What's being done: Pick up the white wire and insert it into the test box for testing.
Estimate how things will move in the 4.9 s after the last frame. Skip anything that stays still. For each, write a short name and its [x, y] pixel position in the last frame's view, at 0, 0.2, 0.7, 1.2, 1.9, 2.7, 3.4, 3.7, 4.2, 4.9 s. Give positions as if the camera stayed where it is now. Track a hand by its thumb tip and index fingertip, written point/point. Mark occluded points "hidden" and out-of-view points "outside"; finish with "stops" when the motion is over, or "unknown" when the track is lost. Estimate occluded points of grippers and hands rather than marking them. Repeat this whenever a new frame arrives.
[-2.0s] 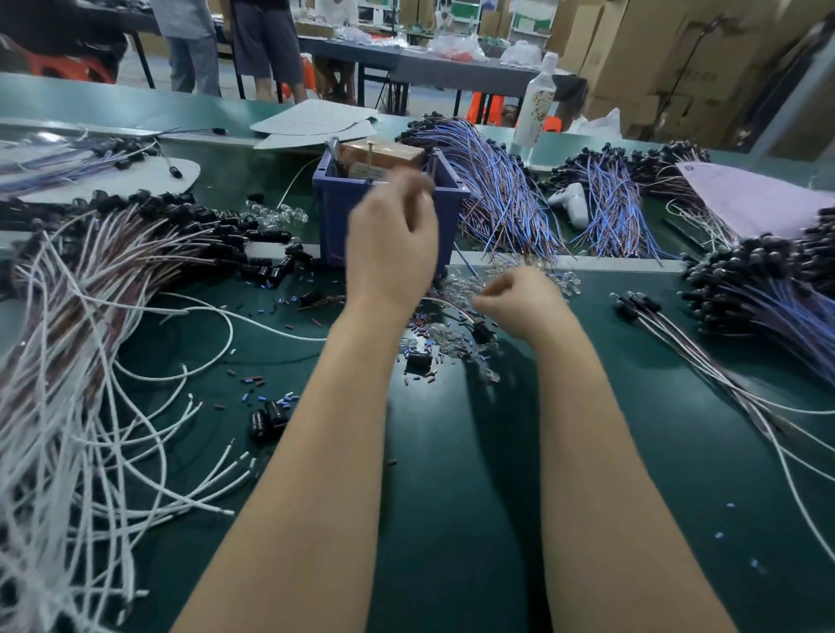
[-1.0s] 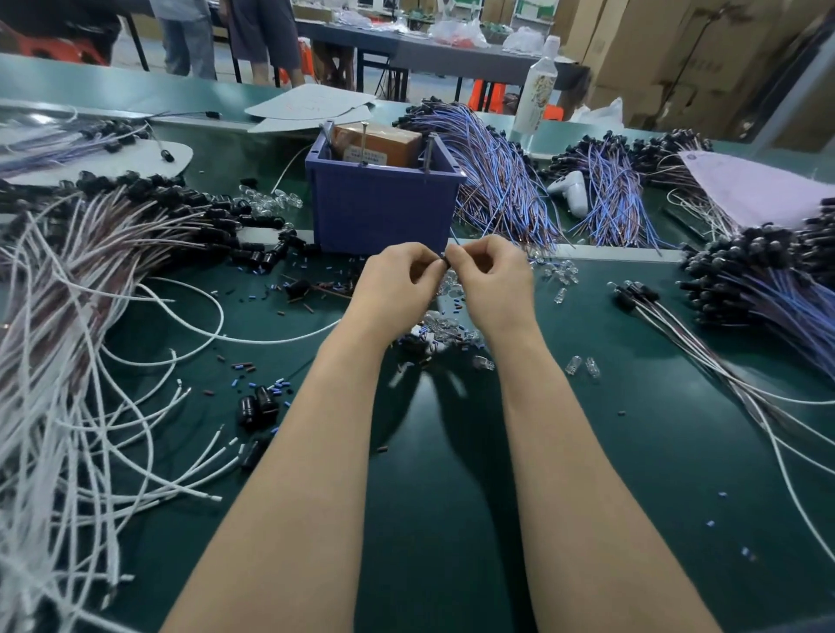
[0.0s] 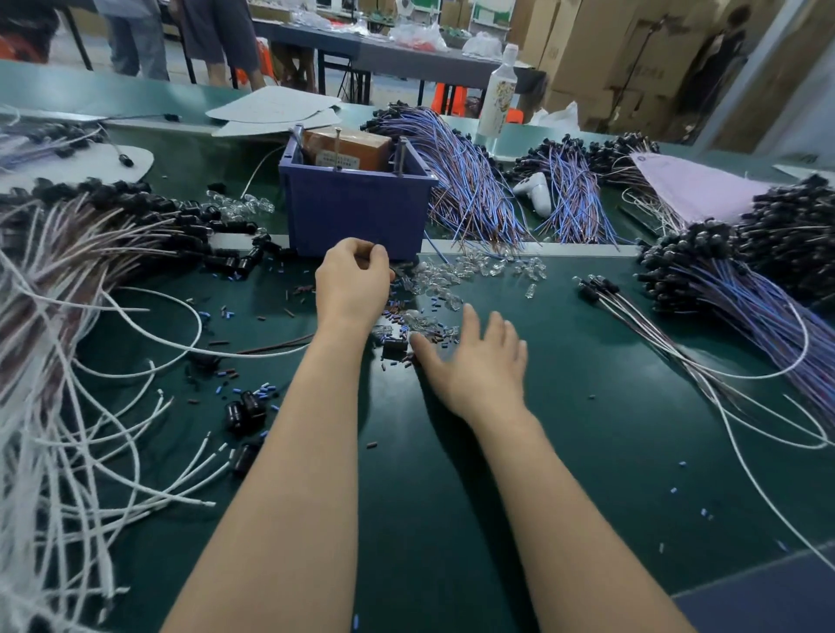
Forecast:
white and brown wire with black bulb socket: [300, 347] [306, 353] [306, 340] [310, 323] [312, 322] [316, 360] [308, 374] [358, 289] [378, 232] [359, 258]
left hand: [377, 242]/[382, 251] [375, 245]/[381, 251] [379, 258]/[373, 248] [383, 273]/[385, 260] [387, 276]/[395, 262] [416, 280]/[411, 275] [409, 263]/[408, 256] [488, 244]/[463, 292] [301, 208]/[326, 213] [290, 192]/[330, 222]
right hand: [419, 332]/[474, 305] [401, 289]/[422, 276] [435, 288]/[434, 285] [422, 258]/[416, 257] [409, 264]/[403, 256] [422, 260]/[416, 259] [412, 257]/[419, 257] [464, 251]/[467, 252] [543, 258]/[534, 271] [425, 284]/[424, 287]

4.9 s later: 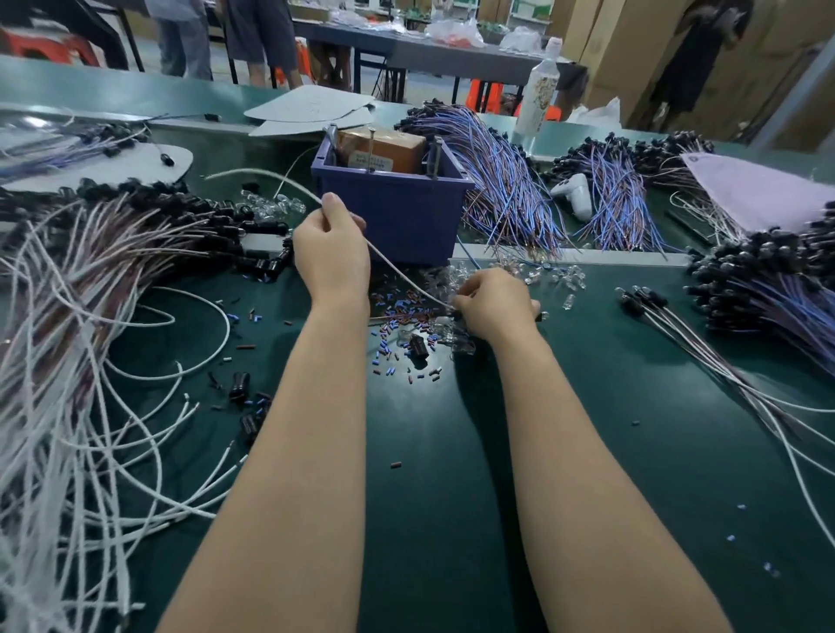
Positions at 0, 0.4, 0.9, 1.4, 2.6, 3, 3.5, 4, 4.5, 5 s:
white and brown wire with black bulb socket: [389, 264] [377, 290] [377, 271] [387, 293] [383, 260] [400, 292] [411, 296] [414, 298] stops
left hand: [321, 195]/[360, 227] [303, 189]/[350, 205] [295, 198]/[328, 202] [330, 220]/[357, 222] [252, 233]/[264, 213] [351, 207]/[360, 200] [383, 225]/[396, 218] [389, 229]/[401, 224] stops
right hand: [456, 292]/[454, 295] [443, 303]/[448, 307] [460, 269]/[457, 284] [467, 257]/[453, 279] [464, 254]/[447, 258] [497, 254]/[481, 219] [490, 251]/[471, 223] stops

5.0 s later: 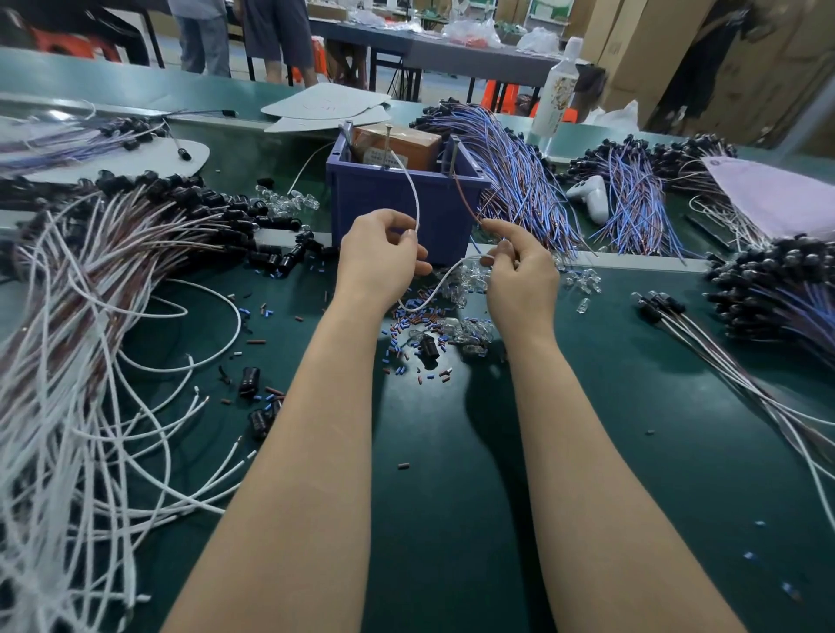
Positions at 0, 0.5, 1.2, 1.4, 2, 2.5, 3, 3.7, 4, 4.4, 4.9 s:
white and brown wire with black bulb socket: [428, 300] [432, 302] [432, 301] [433, 301] [310, 283] [420, 280] [336, 298] [284, 397] [287, 396] [266, 409] [265, 404]
left hand: [407, 228]/[418, 224] [401, 232]/[410, 232] [403, 235]/[416, 235] [405, 235]/[418, 235] [483, 142]/[470, 98] [421, 253]/[416, 282] [456, 259]/[461, 250] [453, 274]/[455, 282] [451, 270]/[448, 276] [433, 260]/[426, 259] [413, 250]/[419, 238]
right hand: [506, 251]/[482, 220] [507, 252]/[482, 222] [508, 248]/[484, 221] [508, 249]/[483, 221] [468, 236]/[453, 236] [451, 294]/[449, 296] [458, 252]/[462, 267] [464, 245]/[459, 270] [460, 243]/[457, 263] [474, 263]/[478, 270] [448, 347]/[452, 341]

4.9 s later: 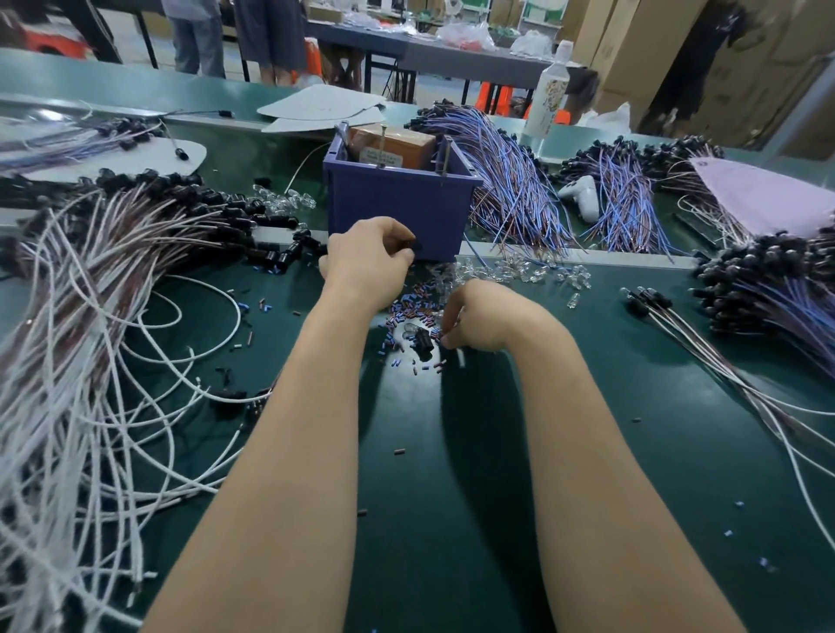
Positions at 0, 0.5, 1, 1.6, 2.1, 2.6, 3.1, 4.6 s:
white and brown wire with black bulb socket: [265, 395] [276, 370] [279, 375] [268, 401] [291, 387] [359, 226] [392, 228] [408, 307]
small clear glass bulb: [441, 339] [442, 254] [436, 257] hidden hidden hidden hidden hidden
left hand: [408, 246]/[414, 234] [417, 265]/[422, 250] [422, 270]/[432, 257] [439, 257]/[440, 261] [446, 230]/[440, 218] [405, 204]/[429, 209] [380, 210]/[408, 224] [384, 207]/[407, 231]
right hand: [442, 340]/[446, 335] [452, 244]/[449, 240] [440, 246]/[442, 253] [453, 240]/[454, 252] [453, 237]/[454, 237] [523, 243]/[519, 245] [487, 247]/[480, 248] [493, 241]/[488, 201]

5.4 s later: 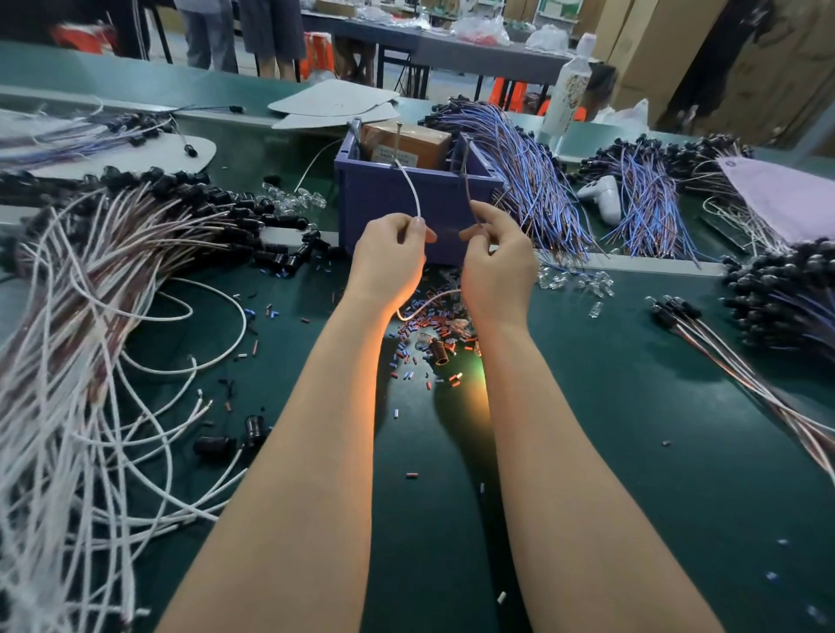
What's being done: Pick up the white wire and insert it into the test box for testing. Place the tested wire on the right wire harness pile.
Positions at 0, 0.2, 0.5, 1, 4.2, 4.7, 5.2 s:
white and brown wire with black bulb socket: [420, 308] [421, 308] [419, 302] [559, 44] hidden hidden hidden
white and brown wire with black bulb socket: hidden hidden hidden hidden [100, 142] [198, 263] [396, 235]
left hand: [416, 216]/[435, 238] [417, 215]/[437, 235] [417, 186]/[440, 212] [540, 28]/[574, 19] [130, 177]/[116, 152] [206, 126]/[220, 131] [446, 229]/[465, 235]
right hand: [485, 231]/[470, 202] [485, 231]/[471, 201] [485, 229]/[479, 218] [494, 335]/[498, 329] unknown

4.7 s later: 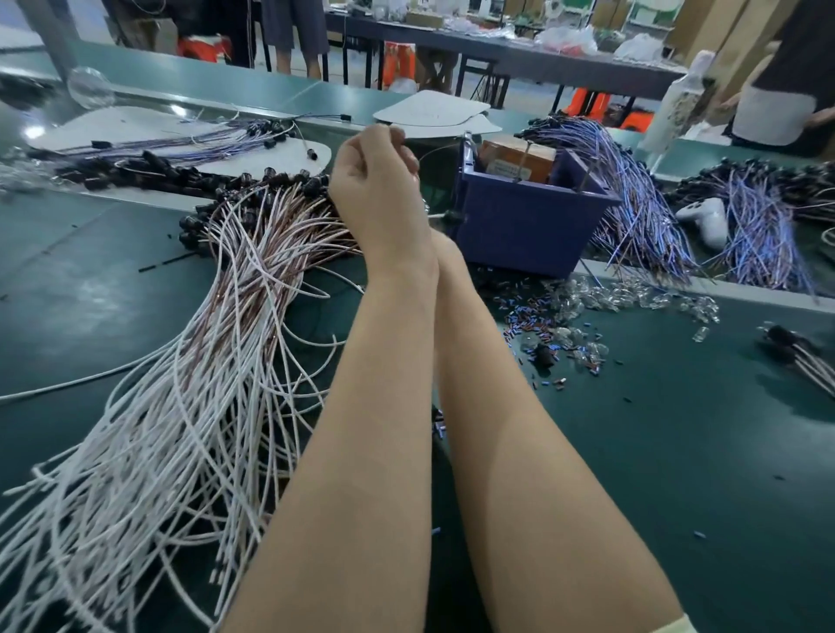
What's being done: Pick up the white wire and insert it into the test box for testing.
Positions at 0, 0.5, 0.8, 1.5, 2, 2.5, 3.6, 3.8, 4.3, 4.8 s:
white and brown wire with black bulb socket: [365, 255] [514, 243] [539, 271] [562, 273] [558, 280] [612, 241] [561, 327] [541, 333] [548, 351] [548, 351]
left hand: [390, 142]/[407, 148] [565, 241]/[587, 248] [554, 267]/[574, 277] [478, 249]/[498, 256] [409, 260]/[441, 258] [472, 239]/[478, 237] [488, 221]/[510, 221] [515, 221]/[540, 229] [540, 237]/[559, 259] [538, 237]/[561, 250]

